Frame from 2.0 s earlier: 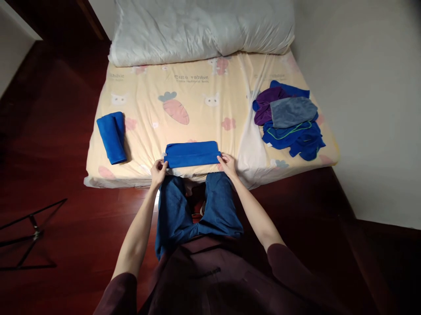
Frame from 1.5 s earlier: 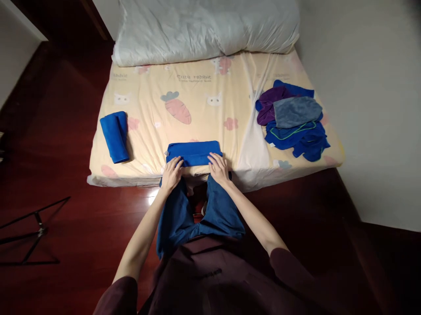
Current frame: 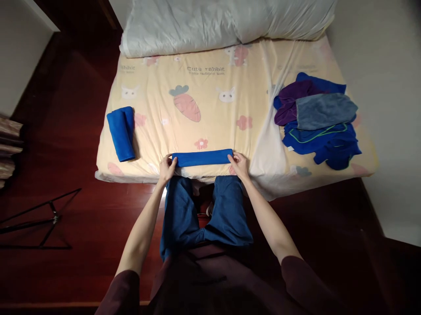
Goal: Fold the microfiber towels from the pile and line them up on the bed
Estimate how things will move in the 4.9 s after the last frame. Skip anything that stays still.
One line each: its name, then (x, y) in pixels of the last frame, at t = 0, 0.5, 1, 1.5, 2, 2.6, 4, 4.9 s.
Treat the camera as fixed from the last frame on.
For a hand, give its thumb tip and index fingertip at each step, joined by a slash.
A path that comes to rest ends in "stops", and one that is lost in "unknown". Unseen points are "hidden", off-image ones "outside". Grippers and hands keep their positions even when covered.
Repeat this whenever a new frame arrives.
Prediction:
blue microfiber towel: (203, 157) (202, 158) (200, 161) (206, 161) (194, 157) (128, 135) (128, 123) (125, 128)
left hand: (176, 157)/(174, 155) (193, 163)/(192, 151) (174, 176)/(167, 166) (180, 161)/(180, 168) (168, 153)/(166, 157) (104, 125)/(99, 118) (148, 135)/(151, 130) (179, 217)/(173, 203)
right hand: (228, 156)/(230, 155) (209, 158)/(208, 147) (220, 158)/(215, 151) (227, 161)/(223, 152) (220, 161)/(216, 156) (156, 156)/(155, 152) (143, 154)/(140, 147) (272, 133)/(274, 127)

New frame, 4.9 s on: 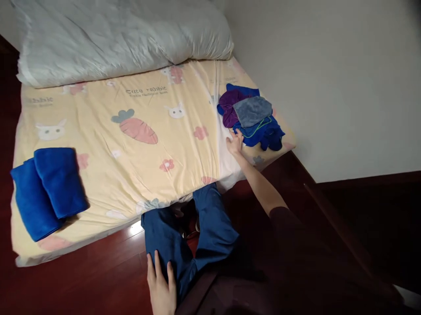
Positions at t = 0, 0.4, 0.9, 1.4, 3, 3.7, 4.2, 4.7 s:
gray microfiber towel: (253, 110) (258, 109) (232, 185) (236, 205) (181, 245) (137, 214) (180, 206) (197, 225)
left hand: (170, 264)/(156, 250) (172, 261)/(156, 249) (191, 256)/(186, 241) (198, 268)/(190, 247) unknown
right hand: (227, 140)/(227, 134) (241, 126)/(239, 122) (199, 249)/(193, 254) (204, 301)/(200, 288) (231, 163)/(225, 163) (278, 126)/(269, 126) (322, 104)/(312, 103) (321, 118)/(317, 115)

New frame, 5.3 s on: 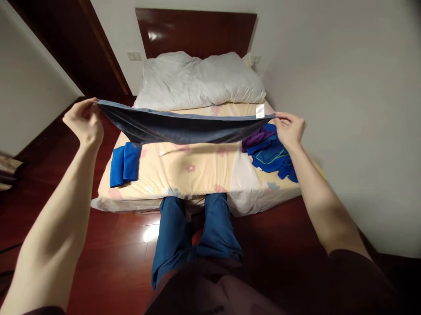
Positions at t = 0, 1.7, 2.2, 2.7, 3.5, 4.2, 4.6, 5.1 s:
gray microfiber towel: (187, 128) (195, 169) stops
right hand: (273, 118)/(271, 116) (222, 157)/(221, 152) (235, 145)/(241, 150) (221, 146)/(225, 142) (224, 152)/(230, 147) (215, 206)/(215, 198) (216, 210)/(215, 201) (215, 190)/(218, 180)

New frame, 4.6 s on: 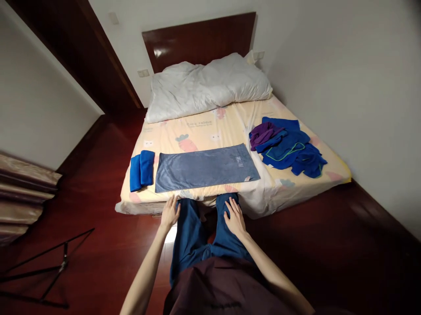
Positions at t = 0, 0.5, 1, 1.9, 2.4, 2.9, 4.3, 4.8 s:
left hand: (179, 204)/(178, 196) (170, 168)/(169, 162) (166, 157)/(162, 152) (216, 226)/(218, 221) (210, 207)/(210, 204) (208, 188)/(208, 182) stops
right hand: (227, 210)/(226, 201) (225, 190)/(228, 181) (226, 189)/(229, 179) (226, 190)/(229, 182) (224, 201)/(221, 202) (224, 199)/(222, 202) (200, 149)/(202, 149) (201, 146)/(203, 145)

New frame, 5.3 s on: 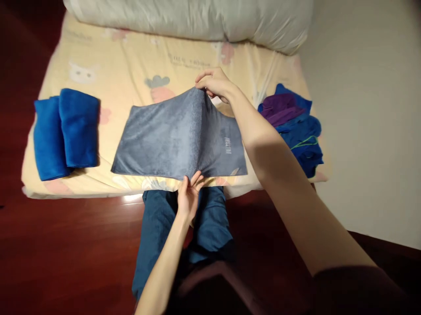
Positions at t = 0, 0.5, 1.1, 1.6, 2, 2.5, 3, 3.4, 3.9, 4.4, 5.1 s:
gray microfiber towel: (191, 136) (140, 75) hidden outside (202, 214) (191, 75) (184, 157) (184, 162) (184, 162) (182, 159) (183, 155)
right hand: (195, 83)/(197, 84) outside unknown

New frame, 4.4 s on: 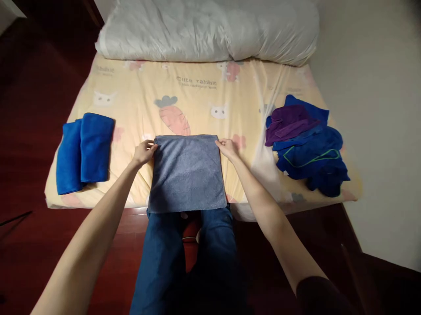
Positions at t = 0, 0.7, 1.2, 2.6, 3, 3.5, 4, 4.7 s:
gray microfiber towel: (187, 173) (188, 169) (188, 168) (188, 163) (188, 163) (189, 164) (189, 164) (188, 168)
left hand: (158, 146)/(156, 144) (155, 132)/(155, 133) (159, 135)/(158, 134) (163, 217)/(162, 198) (156, 205)/(168, 190) (154, 200)/(166, 190) (152, 194)/(158, 188) (152, 190)/(153, 192)
right hand: (214, 141)/(216, 145) (216, 131)/(216, 133) (214, 133)/(217, 131) (221, 199)/(218, 185) (221, 195)/(212, 183) (229, 194)/(218, 186) (228, 192)/(221, 185) (225, 183)/(225, 185)

